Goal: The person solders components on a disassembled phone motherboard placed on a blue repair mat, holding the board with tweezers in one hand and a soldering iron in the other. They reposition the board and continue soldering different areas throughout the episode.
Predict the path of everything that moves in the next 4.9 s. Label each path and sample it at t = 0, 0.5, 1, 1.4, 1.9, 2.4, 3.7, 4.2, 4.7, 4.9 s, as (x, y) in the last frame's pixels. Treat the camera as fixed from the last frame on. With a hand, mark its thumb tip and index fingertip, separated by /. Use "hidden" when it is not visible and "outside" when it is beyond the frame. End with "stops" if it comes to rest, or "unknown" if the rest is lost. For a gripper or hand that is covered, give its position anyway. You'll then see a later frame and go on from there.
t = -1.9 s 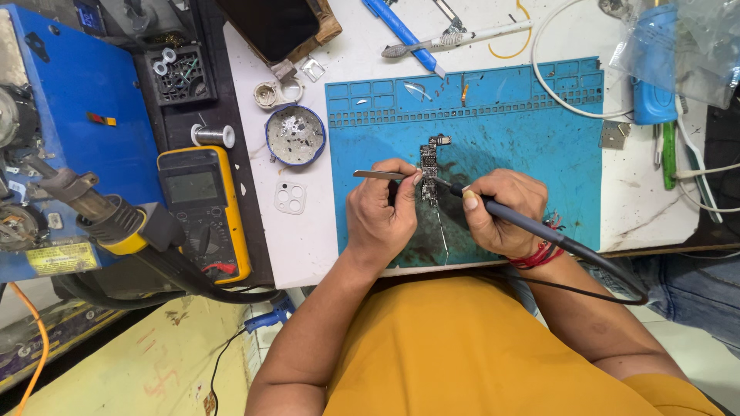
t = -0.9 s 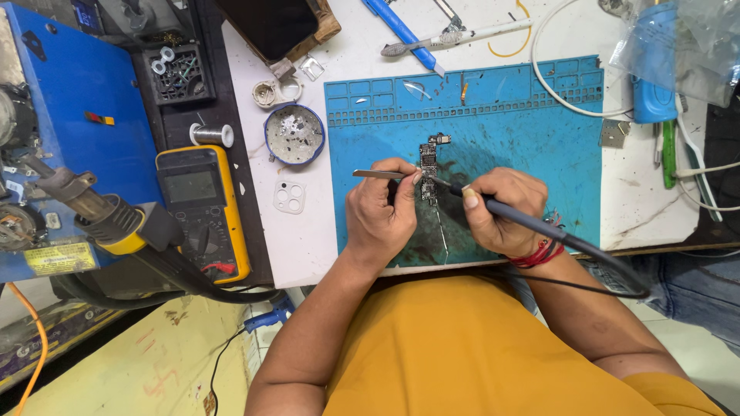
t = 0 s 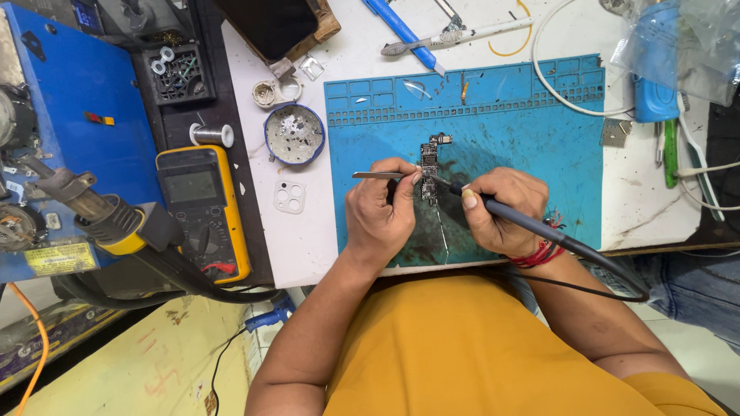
soldering iron: (504, 211) (504, 211) (494, 196) (457, 188) (501, 195) (508, 215) (508, 215) (504, 214) stops
right hand: (466, 187)/(475, 190) (466, 187)/(475, 190) (459, 179)/(467, 169) (426, 198)/(441, 163) (472, 178)/(482, 163) (464, 188)/(470, 189) stops

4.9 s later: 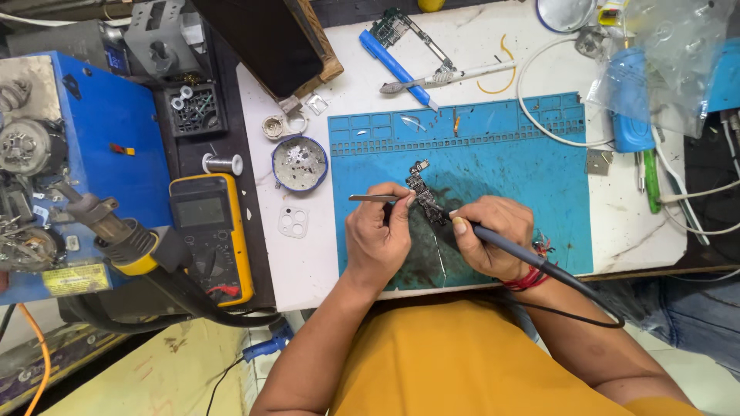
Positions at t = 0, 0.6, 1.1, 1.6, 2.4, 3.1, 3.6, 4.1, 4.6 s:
soldering iron: (495, 239) (496, 241) (495, 241) (495, 242) (506, 238) (465, 211) (497, 246) (493, 244) (491, 243)
right hand: (457, 214)/(460, 215) (457, 216)/(461, 220) (454, 215)/(459, 219) (453, 217)/(459, 219) (463, 211)/(466, 206) (443, 206)/(458, 176) (456, 223)/(462, 222) stops

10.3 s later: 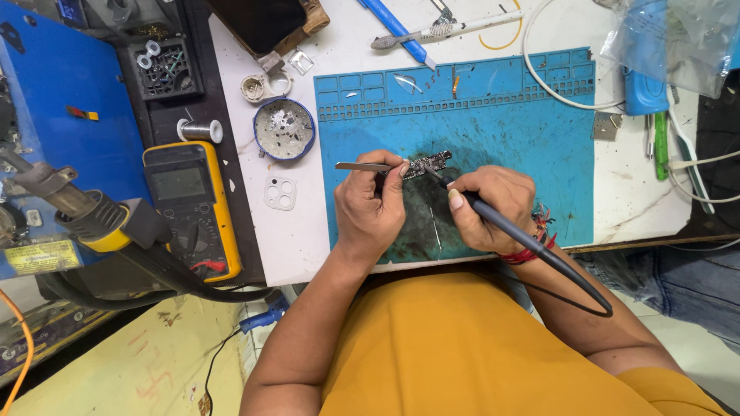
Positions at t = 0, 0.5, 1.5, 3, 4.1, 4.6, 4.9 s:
phone motherboard: (423, 165) (416, 165) (411, 159) (410, 180) stops
metal tweezers: (371, 166) (340, 159) (324, 165) (359, 158) (360, 169) stops
soldering iron: (490, 215) (529, 171) (527, 160) (447, 223) (489, 204) stops
left hand: (403, 163)/(397, 161) (373, 158)/(363, 148) (350, 161)/(339, 156) (385, 153)/(379, 151) (391, 164)/(383, 164) stops
right hand: (452, 191)/(458, 190) (504, 150)/(499, 148) (509, 149)/(491, 150) (422, 220)/(431, 187) (446, 182)/(448, 182) stops

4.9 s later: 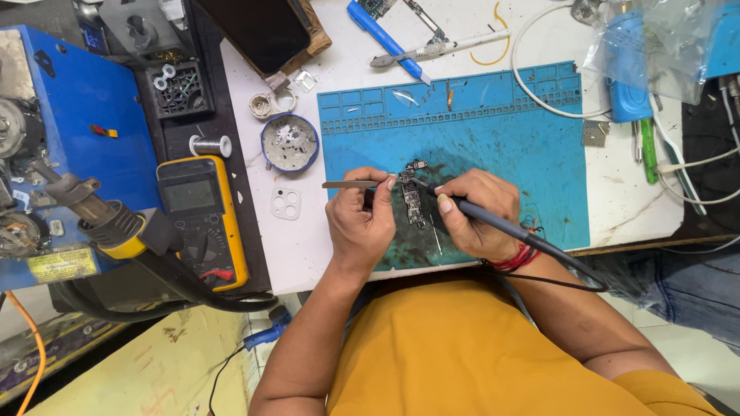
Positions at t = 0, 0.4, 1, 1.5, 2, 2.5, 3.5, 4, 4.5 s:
phone motherboard: (412, 195) (412, 195) (412, 195) (413, 195) (413, 195) (412, 196) (406, 200) (407, 178) (408, 179)
metal tweezers: (360, 184) (360, 183) (360, 184) (361, 183) (361, 184) (361, 185) (327, 184) (351, 181) (368, 183)
soldering iron: (484, 215) (485, 213) (485, 214) (483, 214) (483, 214) (484, 216) (439, 200) (470, 190) (496, 214)
left hand: (390, 177)/(383, 176) (390, 177)/(383, 176) (390, 177)/(384, 178) (390, 178)/(383, 177) (391, 179)/(384, 178) (392, 178)/(383, 178) (354, 176)/(341, 172) (385, 175)/(375, 168) (397, 176)/(391, 174)
right hand: (442, 195)/(446, 194) (442, 194)/(444, 192) (441, 194)/(444, 192) (441, 194)/(445, 193) (442, 194)/(445, 193) (441, 196)/(445, 195) (428, 194)/(420, 175) (431, 188)/(459, 156) (453, 188)/(457, 191)

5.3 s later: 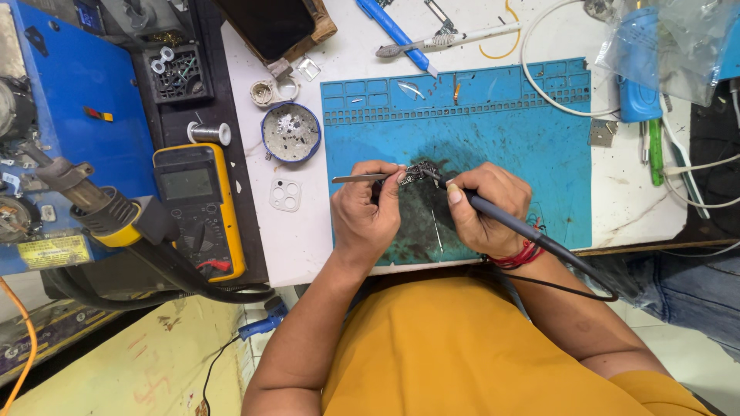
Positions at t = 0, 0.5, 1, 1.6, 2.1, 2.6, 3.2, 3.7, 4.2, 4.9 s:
phone motherboard: (410, 174) (411, 174) (410, 173) (410, 171) (410, 171) (408, 156) (408, 152) (409, 151) (409, 151) (411, 174)
metal tweezers: (369, 177) (369, 177) (368, 175) (366, 173) (369, 175) (364, 178) (366, 175) (367, 176) (368, 176) (327, 171)
soldering iron: (493, 211) (492, 211) (488, 210) (545, 177) (450, 189) (448, 210) (492, 208) (490, 209) (490, 209) (444, 194)
left hand: (400, 171)/(394, 169) (400, 171)/(393, 170) (399, 169)/(392, 168) (398, 169)/(391, 167) (399, 170)/(393, 166) (397, 171)/(388, 165) (396, 171)/(391, 167) (399, 170)/(392, 167) (398, 170)/(391, 167) (350, 164)/(340, 159)
right hand: (453, 184)/(457, 188) (452, 184)/(457, 188) (450, 184)/(455, 189) (519, 152)/(524, 134) (427, 183)/(436, 162) (426, 193)/(430, 176) (458, 183)/(461, 190) (454, 183)/(456, 189) (452, 184)/(456, 188) (433, 178)/(418, 163)

